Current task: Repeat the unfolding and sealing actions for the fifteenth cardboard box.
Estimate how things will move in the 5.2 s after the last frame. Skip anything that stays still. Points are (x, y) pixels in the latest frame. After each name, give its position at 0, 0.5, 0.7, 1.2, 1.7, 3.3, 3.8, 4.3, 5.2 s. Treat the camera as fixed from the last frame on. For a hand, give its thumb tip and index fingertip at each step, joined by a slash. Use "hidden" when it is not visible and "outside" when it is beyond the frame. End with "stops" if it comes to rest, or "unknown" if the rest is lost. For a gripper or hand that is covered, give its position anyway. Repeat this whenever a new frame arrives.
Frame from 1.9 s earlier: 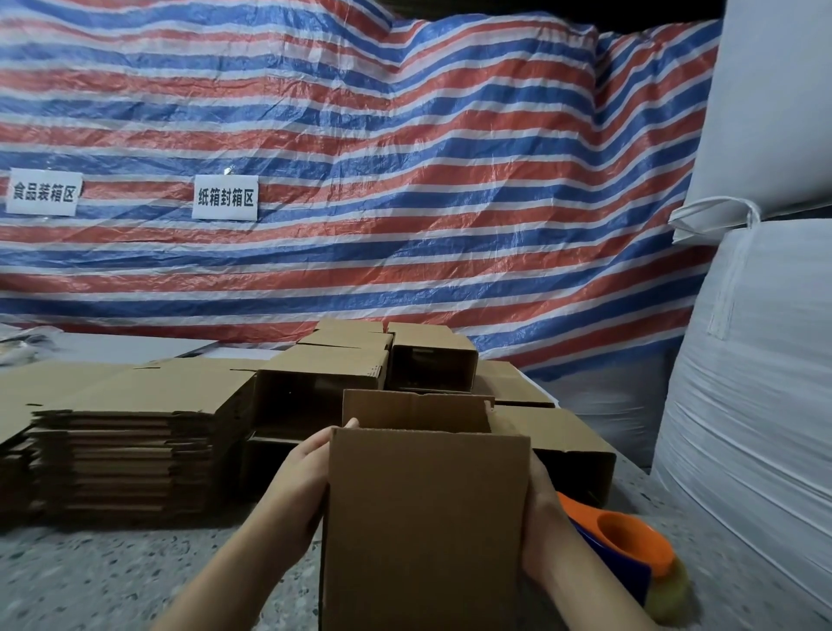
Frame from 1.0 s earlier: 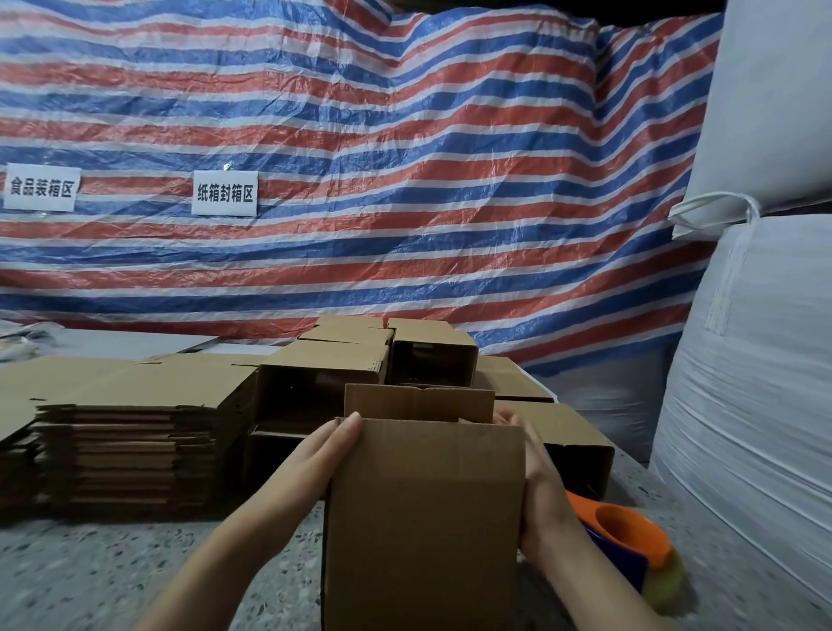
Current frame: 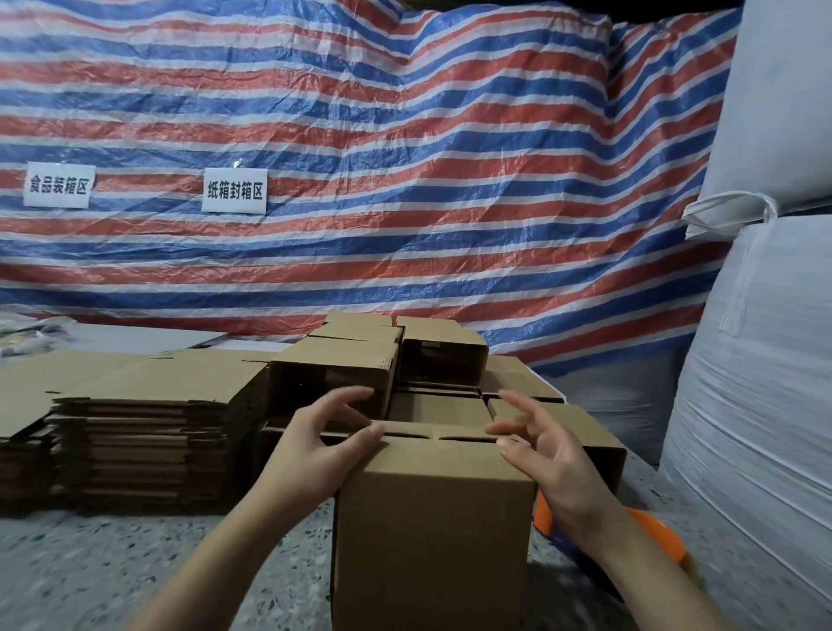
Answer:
orange and blue tape dispenser: (621, 544) (621, 544) (621, 544) (621, 544) (604, 514) (432, 382) (474, 391) (421, 398) (421, 405)
left hand: (383, 423)/(375, 385) (446, 438)/(446, 403) (481, 476)/(474, 417) (477, 470)/(474, 421) (476, 470)/(473, 424) (387, 378)/(395, 386) (350, 375)/(363, 380) (335, 405)/(341, 429) (350, 424)/(348, 460)
right hand: (491, 437)/(498, 392) (503, 442)/(484, 444) (502, 436)/(484, 421) (565, 458)/(581, 476) (567, 489)/(598, 525) (451, 335)/(476, 363) (471, 358)/(503, 377) (434, 372)/(480, 379) (433, 375)/(475, 381)

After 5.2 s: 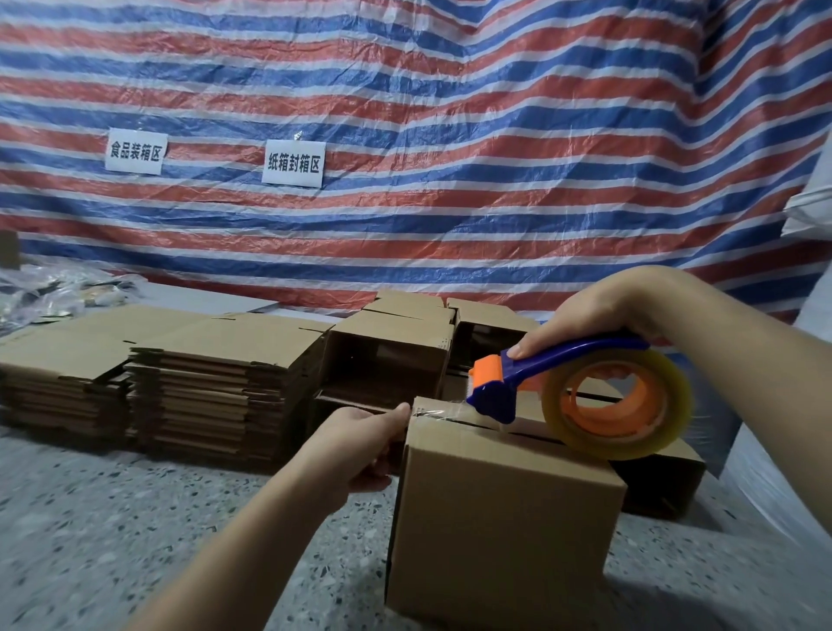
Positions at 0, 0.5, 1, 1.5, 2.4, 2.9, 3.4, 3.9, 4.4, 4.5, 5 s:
orange and blue tape dispenser: (585, 390) (587, 393) (587, 390) (592, 391) (599, 391) (723, 429) (758, 427) (785, 458) outside outside (723, 525)
left hand: (412, 402)/(408, 439) (408, 402)/(410, 452) (409, 421)/(423, 458) (445, 418)/(424, 381) (492, 446)/(455, 394) (537, 485)/(458, 433) (559, 484)/(509, 429) (626, 509)/(556, 422) (627, 510)/(587, 422) (631, 514)/(597, 435) (633, 508)/(599, 442)
right hand: (511, 360)/(550, 371) (511, 358)/(550, 373) (513, 359)/(545, 370) (515, 355)/(547, 369) (526, 363)/(566, 375) (617, 402)/(644, 409) (643, 392)/(679, 407) (646, 419)/(686, 438) (674, 415)/(709, 430) (687, 455)/(744, 464) (621, 506)/(680, 525)

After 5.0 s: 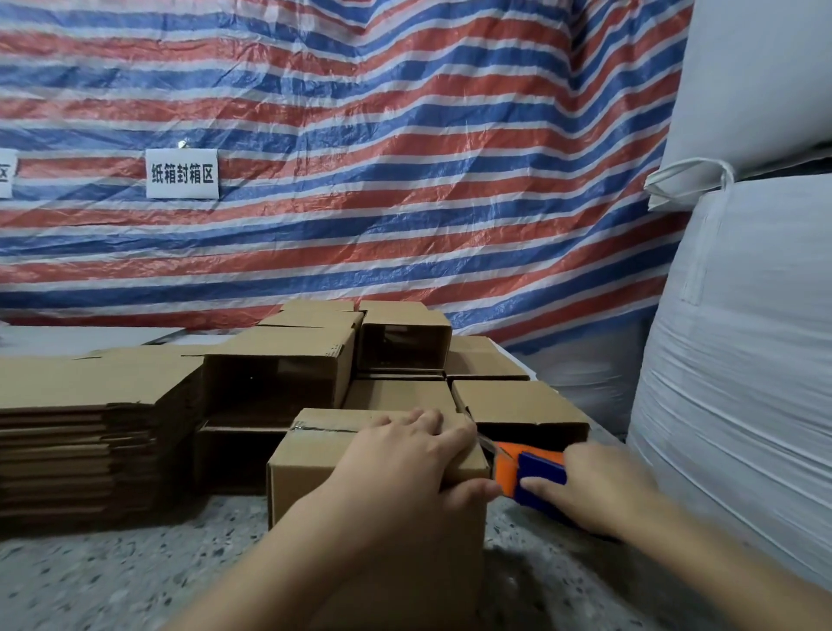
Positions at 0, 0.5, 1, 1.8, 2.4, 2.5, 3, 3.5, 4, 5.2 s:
small brown cardboard box: (378, 520) (375, 519) (378, 522) (372, 522) (352, 511) (349, 489) (365, 550) (409, 349) (419, 334) (363, 348)
orange and blue tape dispenser: (566, 484) (578, 531) stops
left hand: (496, 484)/(476, 424) (496, 484)/(476, 422) (494, 481)/(472, 429) (483, 463)/(464, 412) (281, 411)/(296, 404) (285, 407)/(293, 399) (276, 454)/(286, 493) (389, 301)/(362, 268) (367, 328)/(380, 316) (235, 305)/(225, 293)
right hand: (513, 480)/(566, 486) (532, 404)/(537, 469) (472, 456)/(454, 491) (473, 454)/(464, 430) (451, 412)/(434, 415) (460, 386)/(431, 426) (468, 462)/(467, 498) (509, 327)/(497, 339) (476, 319)/(465, 326) (454, 287)/(447, 303)

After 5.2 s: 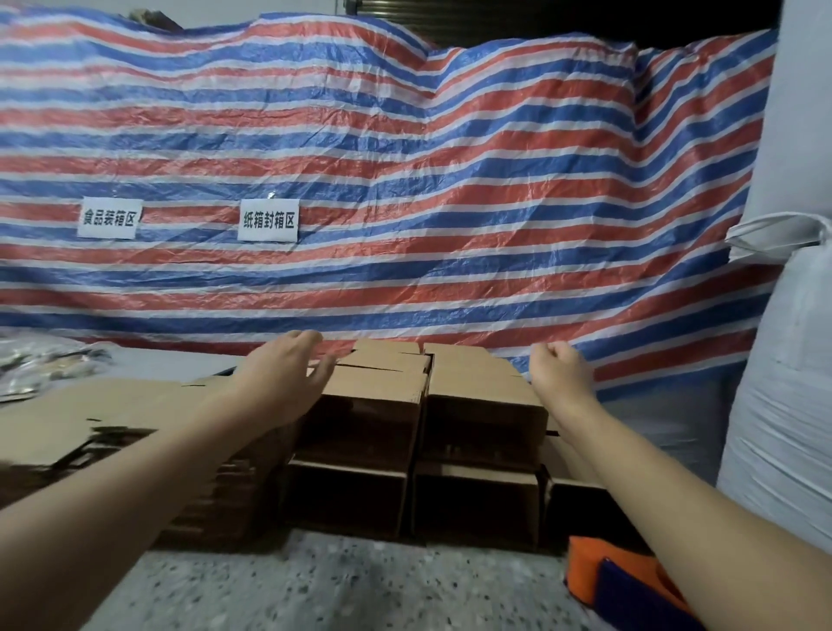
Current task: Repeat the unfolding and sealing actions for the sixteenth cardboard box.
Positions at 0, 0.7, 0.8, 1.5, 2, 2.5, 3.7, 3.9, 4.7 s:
small brown cardboard box: (175, 406) (207, 407) (207, 409) (315, 257) (458, 311) (464, 505) (482, 551) (483, 556) (481, 575)
left hand: (337, 350)/(326, 338) (268, 449)/(254, 435) (266, 448)/(250, 438) (258, 252)/(260, 251) (337, 190)/(357, 216) (383, 384)/(366, 384) (397, 416)/(380, 414) (400, 419)/(431, 463) (401, 443)/(435, 478)
right hand: (538, 343)/(529, 357) (435, 369)/(434, 380) (432, 372)/(431, 383) (453, 290)/(453, 320) (596, 177)/(559, 215) (563, 434)/(548, 429) (585, 426)/(552, 471) (615, 423)/(540, 459) (582, 457)/(533, 490)

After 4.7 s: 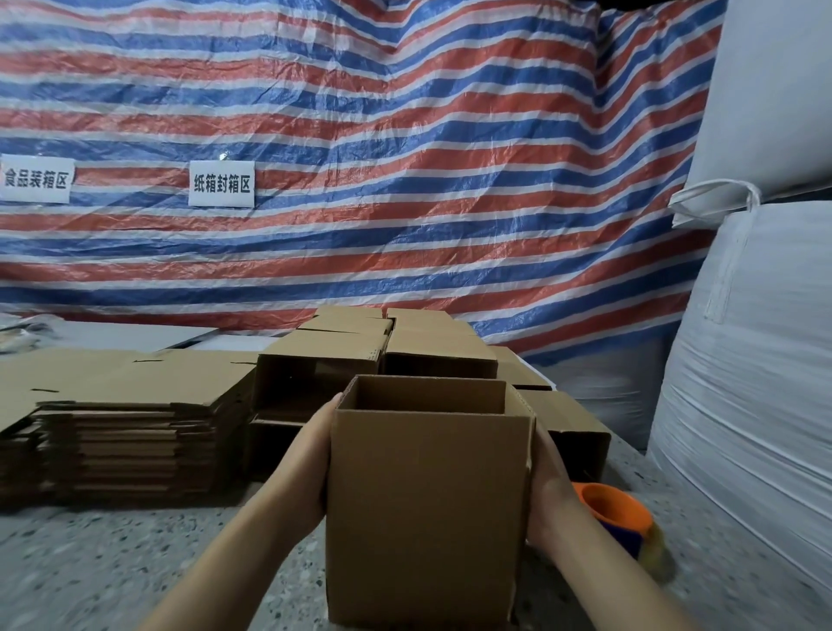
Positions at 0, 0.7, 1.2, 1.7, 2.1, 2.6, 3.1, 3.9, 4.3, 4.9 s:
orange and blue tape dispenser: (608, 523) (608, 523) (608, 523) (608, 523) (608, 523) (608, 523) (608, 523) (608, 523) (608, 523) (589, 515)
small brown cardboard box: (429, 502) (430, 502) (430, 501) (430, 504) (429, 504) (428, 512) (432, 512) (433, 521) stops
left hand: (356, 393)/(387, 422) (365, 423)/(358, 400) (373, 427)/(383, 419) (375, 432)/(385, 429) (327, 387)/(384, 424) (373, 427)/(378, 429) (375, 423)/(364, 377) (431, 418)/(433, 391) (487, 462)/(477, 420) (486, 453)/(477, 421)
right hand: (520, 399)/(476, 429) (525, 406)/(481, 427) (525, 405)/(476, 422) (495, 418)/(478, 446) (493, 422)/(497, 402) (514, 403)/(483, 402) (489, 425)/(485, 391) (494, 420)/(479, 433) (518, 411)/(508, 428) (538, 515)/(576, 517)

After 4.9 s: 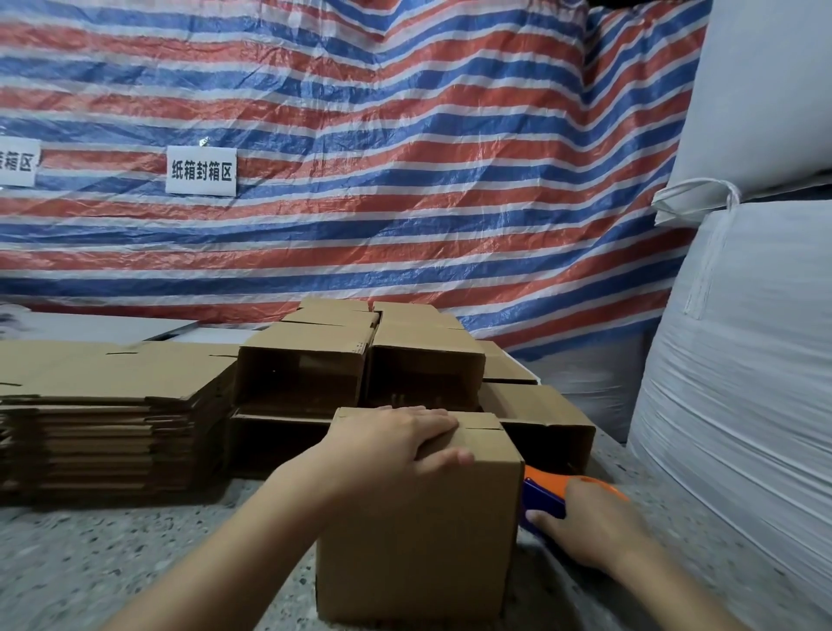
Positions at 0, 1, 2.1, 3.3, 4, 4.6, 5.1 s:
orange and blue tape dispenser: (575, 507) (405, 344) (411, 366) (358, 394) (345, 403) (345, 403) (337, 413)
left hand: (475, 447)/(464, 414) (342, 315)/(386, 364) (339, 366)/(356, 370) (314, 425)/(310, 455) (331, 432)/(340, 465) (291, 412)/(320, 407) (355, 434)/(337, 398)
right hand: (523, 507)/(560, 508) (428, 305)/(439, 345) (416, 325)/(447, 351) (387, 363)/(431, 370) stops

